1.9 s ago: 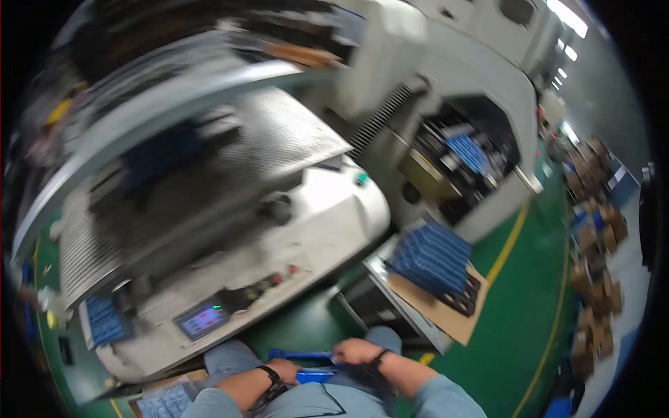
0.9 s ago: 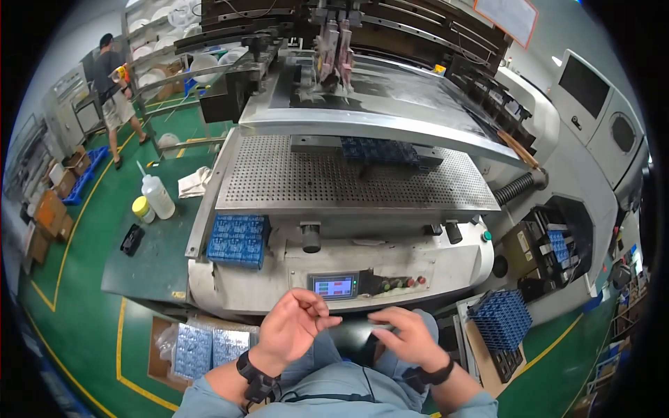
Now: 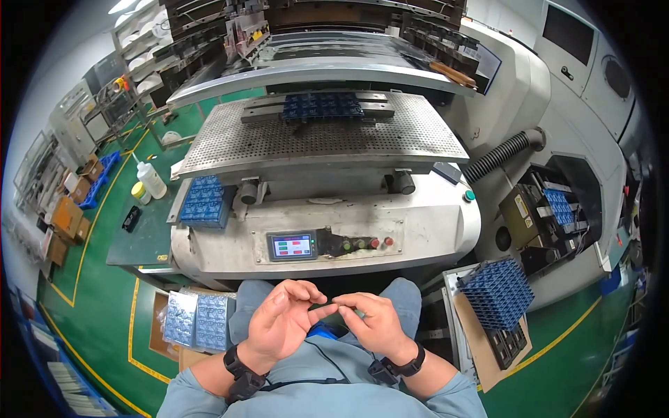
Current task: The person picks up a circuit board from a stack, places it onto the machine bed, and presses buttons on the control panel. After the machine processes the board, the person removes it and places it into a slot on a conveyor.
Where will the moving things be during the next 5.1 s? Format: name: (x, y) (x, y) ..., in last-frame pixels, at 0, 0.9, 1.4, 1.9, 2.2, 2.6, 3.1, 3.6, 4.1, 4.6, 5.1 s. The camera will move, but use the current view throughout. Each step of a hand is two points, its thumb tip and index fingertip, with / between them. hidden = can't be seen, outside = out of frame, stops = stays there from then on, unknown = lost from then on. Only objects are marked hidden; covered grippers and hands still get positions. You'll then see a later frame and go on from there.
left hand: (280, 297)/(305, 297) (299, 400)/(310, 368) (244, 382)/(283, 375) (243, 361)/(277, 362) (310, 362)/(304, 358) (307, 347)/(306, 344) (310, 347)/(311, 344) (257, 291)/(252, 285) (208, 215)/(191, 200) (225, 215)/(203, 203) (204, 229)/(184, 225)
right hand: (342, 309)/(338, 300) (328, 340)/(326, 338) (349, 326)/(345, 324) (321, 335)/(313, 331) (330, 345)/(318, 333) (332, 337)/(325, 326) (332, 332)/(332, 323) (355, 320)/(352, 314) (355, 319)/(362, 319) (354, 300)/(359, 295) (382, 121)/(384, 121)

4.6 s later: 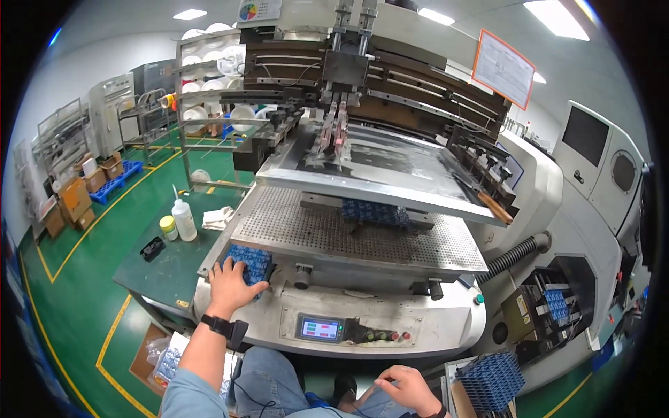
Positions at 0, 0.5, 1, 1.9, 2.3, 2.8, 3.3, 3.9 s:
blue circuit board: (374, 212) (374, 212) (378, 220) (470, 258) (477, 251) stops
blue circuit board: (249, 263) (246, 269) (241, 271) (177, 239) (299, 212) (388, 218) stops
left hand: (262, 285)/(241, 266) (241, 293)/(220, 283) (246, 293)/(251, 304) (163, 273)/(169, 277) (247, 223)/(252, 231) (350, 203)/(346, 206) (353, 227)/(342, 220) (349, 230)/(340, 216)
right hand: (377, 383)/(381, 379) (429, 235)/(430, 235) (411, 227)/(413, 229) (501, 262)/(497, 265) (495, 264)/(500, 257) (408, 241)/(415, 224) (407, 244)/(411, 226) (404, 245)/(409, 226)

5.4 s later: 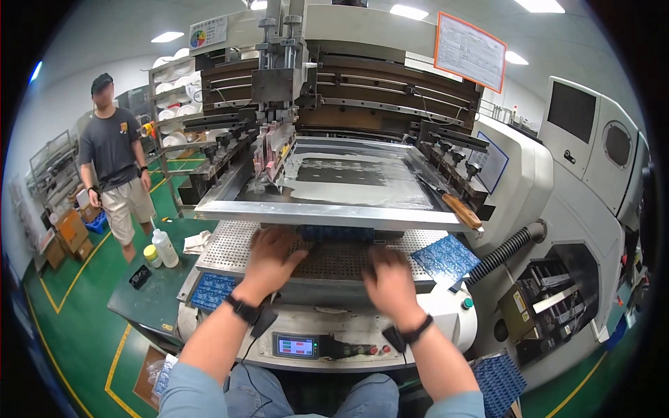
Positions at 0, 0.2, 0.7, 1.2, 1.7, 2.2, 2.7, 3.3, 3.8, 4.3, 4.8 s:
blue circuit board: (446, 260) (446, 260) (446, 260) (446, 260) (446, 260) (446, 260) (446, 260) (446, 260) (446, 260) (494, 225) (496, 231)
left hand: (303, 256)/(295, 239) (226, 279)/(222, 273) (234, 289)/(222, 274) (237, 278)/(217, 252) (235, 264)/(215, 237) (238, 262)/(215, 240) (240, 264)/(214, 240) (239, 263)/(216, 239) (226, 269)/(206, 249) (225, 266)/(204, 244) (225, 267)/(208, 242)
right hand: (368, 273)/(375, 252) (388, 368)/(389, 353) (456, 312)/(471, 301) (473, 301)/(492, 291) (476, 314)/(498, 302) (475, 311)/(493, 299) (476, 308)/(494, 301) (476, 308)/(491, 300) (464, 318)/(488, 307) (481, 267)/(472, 266) (480, 261)/(475, 261)

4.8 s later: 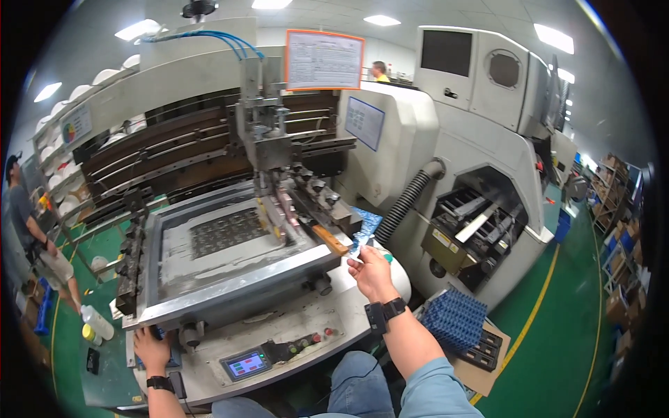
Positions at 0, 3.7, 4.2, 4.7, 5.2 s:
blue circuit board: (364, 229) (501, 343) stops
blue circuit board: hidden (474, 331) (484, 325) (518, 257) (463, 232)
right hand: (364, 246)/(360, 247) (477, 335)/(474, 341) (490, 332)/(490, 337) (526, 281)/(522, 284) (472, 247)/(470, 248)

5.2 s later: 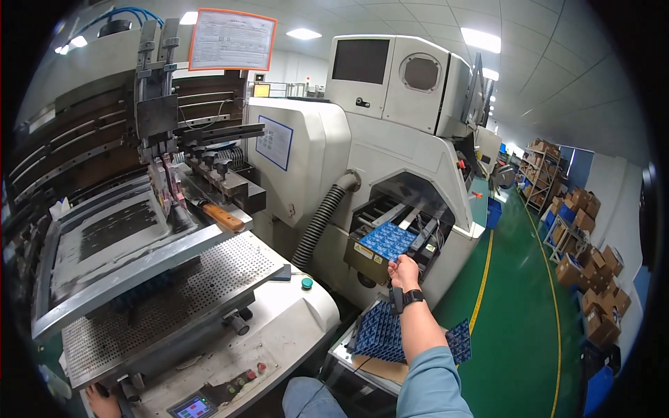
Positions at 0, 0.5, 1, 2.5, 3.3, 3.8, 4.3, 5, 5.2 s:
blue circuit board: (143, 291) (143, 291) (143, 291) (175, 299) (262, 271) (251, 287) stops
blue circuit board: hidden hidden hidden (124, 408) (124, 408) (125, 407) (100, 404) (111, 336) (158, 305)
left hand: (110, 392)/(88, 378) (108, 394)/(87, 379) (113, 397)/(95, 386) (135, 393)/(108, 383) (133, 414)/(113, 406) (118, 417)/outside (108, 410)/(107, 413) (87, 345)/(88, 342) (123, 308)/(127, 308)
right hand: (400, 254)/(399, 256) (403, 251)/(401, 253) (406, 248)/(401, 248) (211, 262)/(209, 261) (305, 251)/(301, 251) (296, 294)/(292, 290) (204, 338)/(198, 334) (188, 307)/(184, 286) (188, 308)/(185, 287)

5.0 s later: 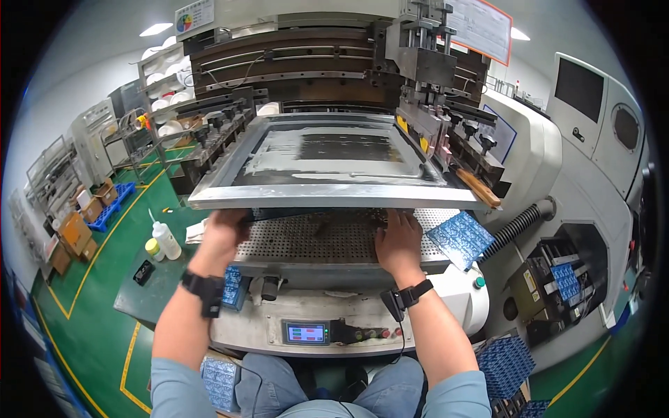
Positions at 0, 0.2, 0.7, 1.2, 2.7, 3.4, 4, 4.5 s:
blue circuit board: (460, 239) (460, 239) (460, 239) (460, 239) (460, 239) (460, 239) (460, 239) (498, 206)
blue circuit board: (274, 214) (347, 214) (343, 220) (344, 223) (344, 214) (343, 217) hidden hidden
left hand: (239, 205)/(241, 204) (310, 195)/(314, 198) (313, 213)/(307, 199) (313, 215)/(309, 200) (286, 226)/(295, 214) (231, 271)/(225, 257) (219, 248)/(210, 227) (217, 242)/(205, 224)
right hand: (383, 230)/(392, 207) (382, 230)/(391, 209) (379, 231)/(382, 214) (379, 231)/(382, 214) (380, 233)/(384, 217) (462, 288)/(483, 277) (477, 287)/(501, 278) (500, 228)/(492, 231)

